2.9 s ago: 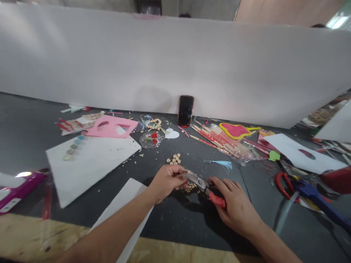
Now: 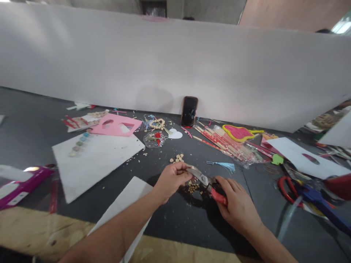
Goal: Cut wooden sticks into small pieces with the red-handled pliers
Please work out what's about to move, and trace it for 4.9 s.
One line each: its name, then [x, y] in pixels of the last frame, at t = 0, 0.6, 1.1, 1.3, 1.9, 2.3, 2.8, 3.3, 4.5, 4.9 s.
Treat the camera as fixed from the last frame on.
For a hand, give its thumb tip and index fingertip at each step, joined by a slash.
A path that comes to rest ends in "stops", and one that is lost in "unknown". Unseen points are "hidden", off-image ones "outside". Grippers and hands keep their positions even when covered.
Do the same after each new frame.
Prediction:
red-handled pliers: [208, 186] [208, 188] [209, 187] [208, 187] [209, 189] [208, 187] [209, 190] [209, 189] [207, 196] [213, 182]
left hand: [193, 173]/[193, 174] [193, 174]/[193, 176] [193, 171]/[194, 173] [192, 171]/[193, 175] [193, 174]/[193, 178] [193, 173]/[194, 174] [193, 179]/[194, 182] [194, 177]/[195, 180] [194, 174]/[192, 178] [190, 166]/[190, 171]
right hand: [221, 197]/[214, 179] [220, 199]/[212, 180] [221, 198]/[214, 180] [221, 197]/[213, 177] [223, 201]/[213, 183] [222, 198]/[213, 179] [222, 199]/[211, 177] [224, 201]/[214, 181] [224, 204]/[214, 190] [223, 191]/[217, 179]

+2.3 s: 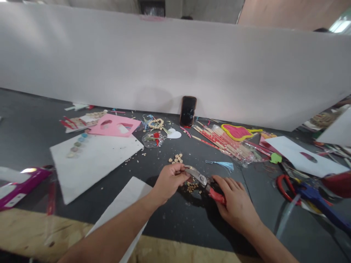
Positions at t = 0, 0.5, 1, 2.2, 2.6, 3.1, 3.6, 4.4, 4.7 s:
red-handled pliers: [207, 186] [208, 190] [208, 189] [206, 195] [212, 181] [224, 171] [236, 165] [226, 181] [225, 182]
left hand: [192, 173]/[193, 174] [192, 178]/[193, 182] [193, 177]/[193, 179] [192, 173]/[191, 177] [188, 166]/[189, 171] [189, 168]/[190, 169] [190, 169]/[191, 170] [189, 166]/[190, 167] [188, 167]/[190, 167]
right hand: [221, 197]/[212, 178] [221, 198]/[210, 177] [223, 200]/[212, 180] [222, 203]/[213, 189] [222, 190]/[216, 178] [227, 181]/[226, 172] [238, 177]/[232, 172] [235, 192]/[231, 188] [236, 194]/[231, 192]

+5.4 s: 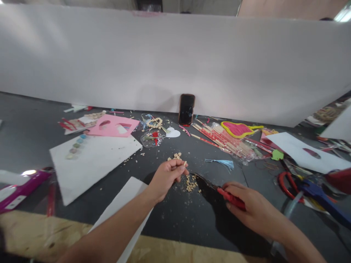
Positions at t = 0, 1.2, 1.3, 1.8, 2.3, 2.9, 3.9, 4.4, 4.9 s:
red-handled pliers: [218, 189] [211, 184] [211, 184] [210, 185] stops
left hand: [186, 166]/[188, 166] [187, 165]/[187, 170] [187, 164]/[188, 170] [188, 167]/[188, 173] [189, 168]/[190, 174] [190, 167]/[191, 173] [191, 172]/[192, 177] [191, 171]/[192, 173] [190, 174]/[192, 179]
right hand: [232, 201]/[229, 204] [226, 200]/[211, 187] [226, 200]/[211, 188] [222, 199]/[211, 190] [223, 199]/[210, 189] [221, 197]/[212, 179] [215, 195]/[216, 183] [216, 193]/[218, 181] [218, 195]/[214, 179]

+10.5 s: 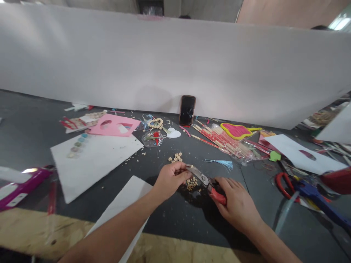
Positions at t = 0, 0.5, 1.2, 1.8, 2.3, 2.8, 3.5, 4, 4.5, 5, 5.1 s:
left hand: [191, 172]/[192, 174] [189, 173]/[190, 181] [188, 171]/[190, 177] stops
right hand: [214, 193]/[213, 182] [215, 194]/[212, 181] [216, 193]/[211, 177] [217, 197]/[212, 185] [214, 192]/[212, 180] [216, 194]/[211, 175] [219, 196]/[213, 184] [215, 193]/[210, 176] [217, 195]/[210, 178] [217, 194]/[211, 180] [217, 195]/[209, 177]

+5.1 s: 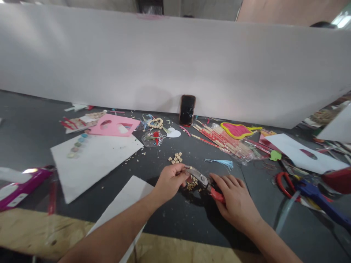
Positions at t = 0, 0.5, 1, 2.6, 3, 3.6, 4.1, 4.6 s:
red-handled pliers: [208, 186] [207, 187] [208, 188] [202, 187] [201, 185] [200, 183] [202, 184] [203, 184]
right hand: [218, 194]/[210, 177] [217, 195]/[209, 175] [217, 198]/[210, 181] [215, 202]/[211, 179] [213, 201]/[210, 178] [212, 198]/[209, 179] [213, 199]/[215, 195] [215, 197]/[210, 189]

